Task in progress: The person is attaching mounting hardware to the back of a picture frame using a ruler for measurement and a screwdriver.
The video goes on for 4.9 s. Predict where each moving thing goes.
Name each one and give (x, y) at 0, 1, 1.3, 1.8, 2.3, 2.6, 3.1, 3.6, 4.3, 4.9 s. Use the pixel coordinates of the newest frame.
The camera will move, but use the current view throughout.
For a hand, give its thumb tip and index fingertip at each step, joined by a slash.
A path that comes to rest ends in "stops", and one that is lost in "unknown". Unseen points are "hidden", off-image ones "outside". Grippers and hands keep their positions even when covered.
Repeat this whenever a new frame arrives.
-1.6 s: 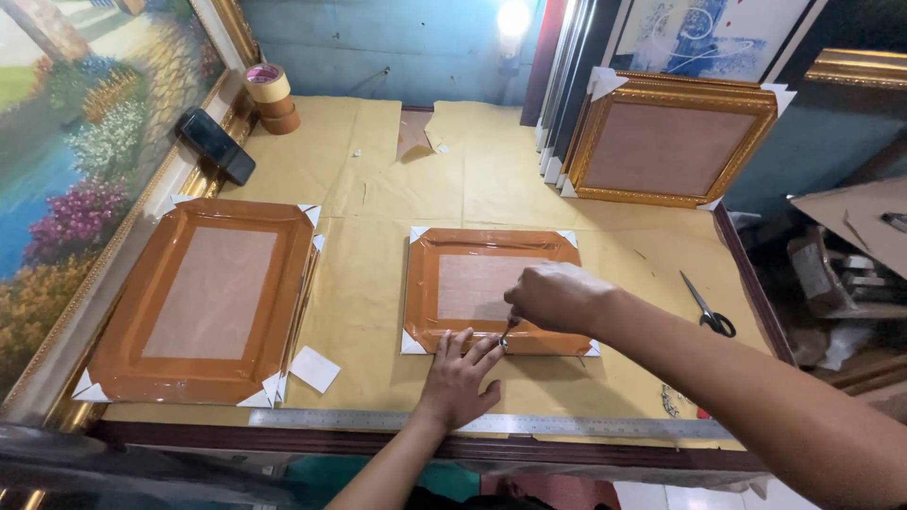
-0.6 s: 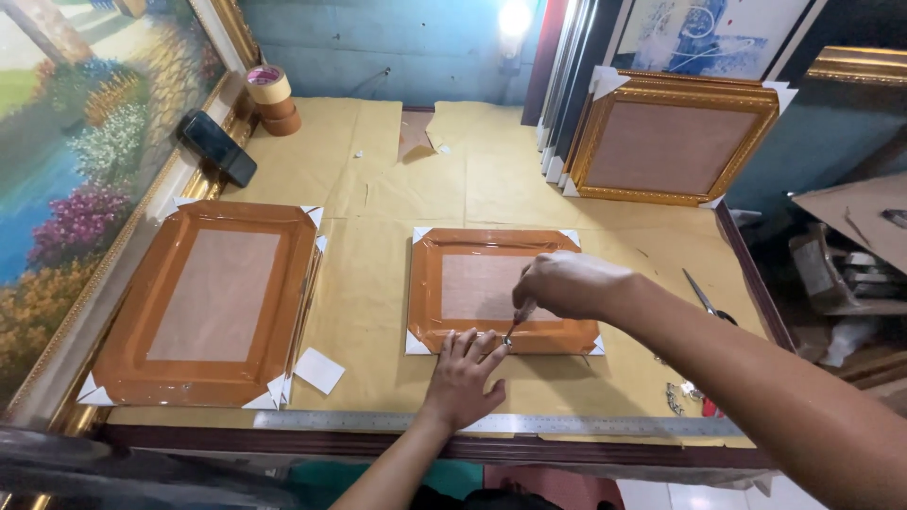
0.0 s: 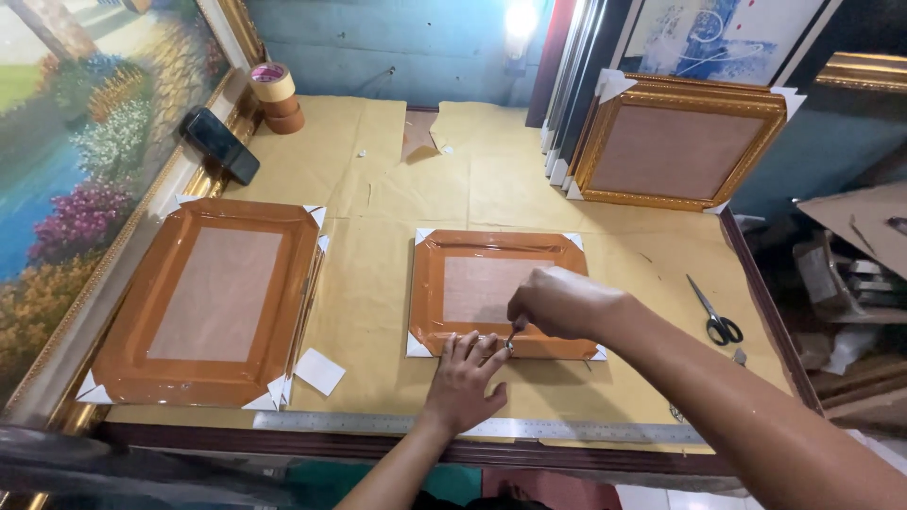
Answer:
right hand: (550, 308)/(519, 327) (550, 289)/(507, 299) (523, 320)/(539, 310) (536, 307)/(545, 323) (523, 300)/(536, 333) (551, 310)/(521, 329) (559, 306)/(524, 318) (559, 307)/(529, 322) (543, 306)/(532, 301) (545, 305)/(547, 319)

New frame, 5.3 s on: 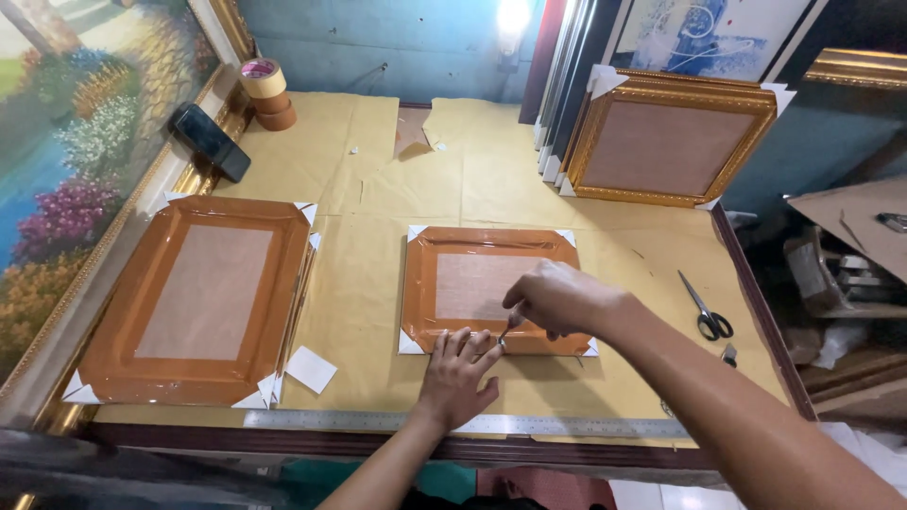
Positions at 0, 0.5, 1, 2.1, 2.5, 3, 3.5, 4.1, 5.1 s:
right hand: (527, 306)/(510, 309) (551, 309)/(515, 312) (549, 304)/(519, 320) (540, 318)/(524, 322) (513, 314)/(534, 302) (511, 299)/(541, 297) (532, 294)/(549, 301) (521, 302)/(535, 312) (531, 315)/(527, 321)

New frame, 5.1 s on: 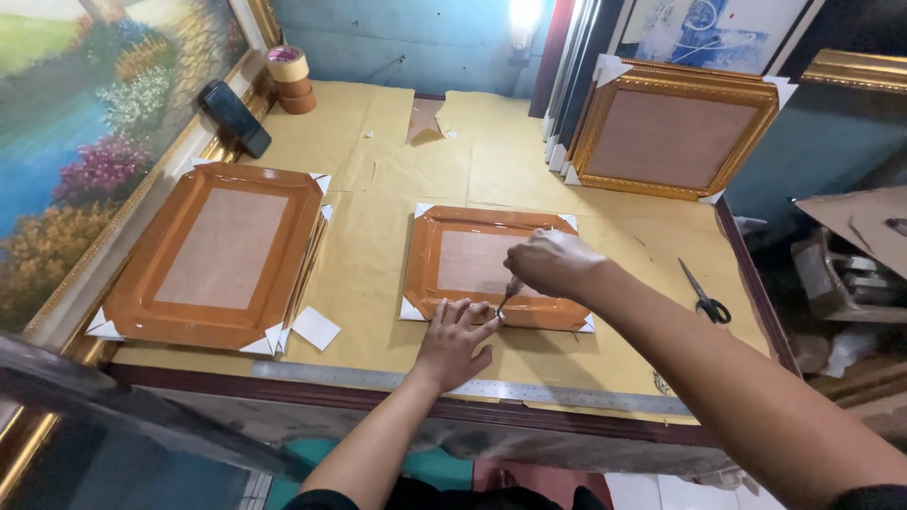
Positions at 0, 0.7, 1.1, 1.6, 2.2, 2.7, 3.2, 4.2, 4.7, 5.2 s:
right hand: (528, 273)/(525, 280) (522, 280)/(519, 281) (518, 286)/(508, 295) (534, 281)/(517, 286) (508, 273)/(518, 272) (519, 279)/(519, 281) (523, 274)/(521, 284) (543, 271)/(509, 289) (535, 281)/(511, 251) (511, 282)/(540, 269)

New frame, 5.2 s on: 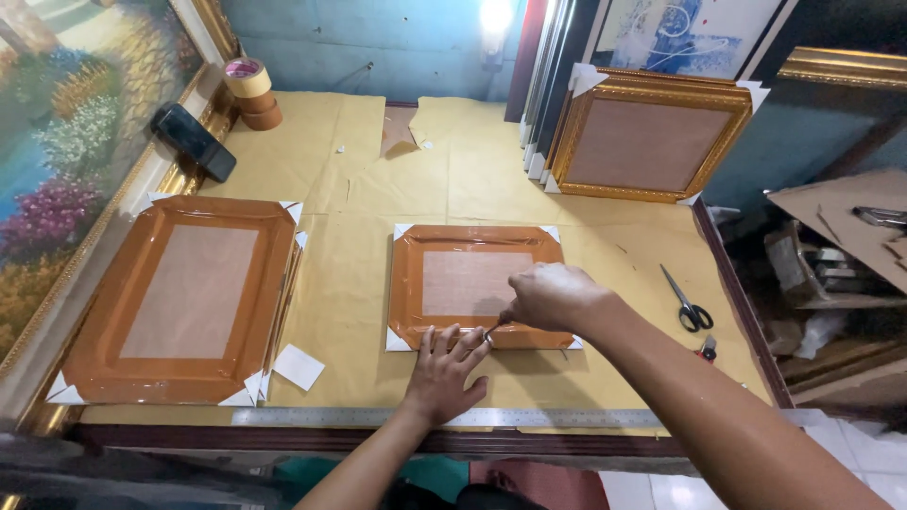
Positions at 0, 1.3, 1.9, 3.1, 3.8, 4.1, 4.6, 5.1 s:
right hand: (499, 320)/(527, 302) (506, 308)/(501, 312) (502, 308)/(515, 322) (497, 307)/(518, 308) (521, 303)/(499, 320) (498, 315)/(513, 303) (503, 303)/(514, 321) (517, 300)/(514, 324)

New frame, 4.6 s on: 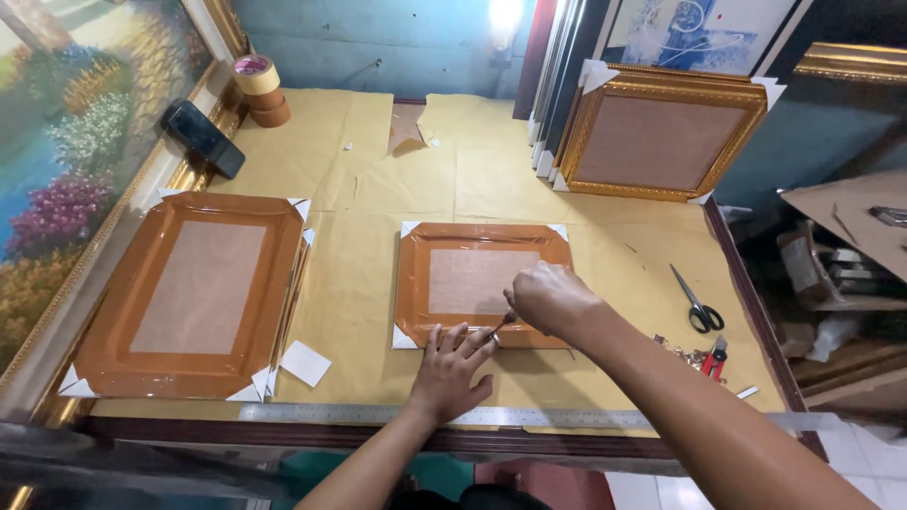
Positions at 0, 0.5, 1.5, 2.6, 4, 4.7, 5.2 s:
right hand: (510, 300)/(521, 319) (526, 297)/(522, 321) (527, 301)/(495, 302) (517, 304)/(529, 316) (502, 313)/(508, 294) (538, 301)/(506, 318) (534, 300)/(496, 290)

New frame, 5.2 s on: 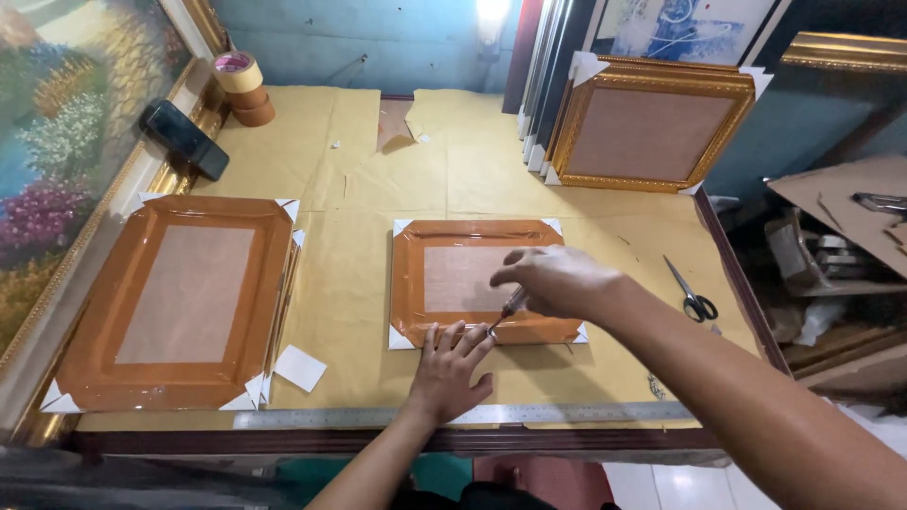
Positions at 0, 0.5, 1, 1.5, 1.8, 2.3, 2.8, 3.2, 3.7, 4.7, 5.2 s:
right hand: (532, 296)/(494, 287) (524, 304)/(498, 286) (510, 296)/(533, 290) (501, 299)/(525, 310) (516, 304)/(510, 321) (509, 296)/(503, 283) (507, 291)/(505, 308) (528, 289)/(496, 289) (535, 284)/(503, 293) (499, 300)/(530, 292) (503, 283)/(534, 294)

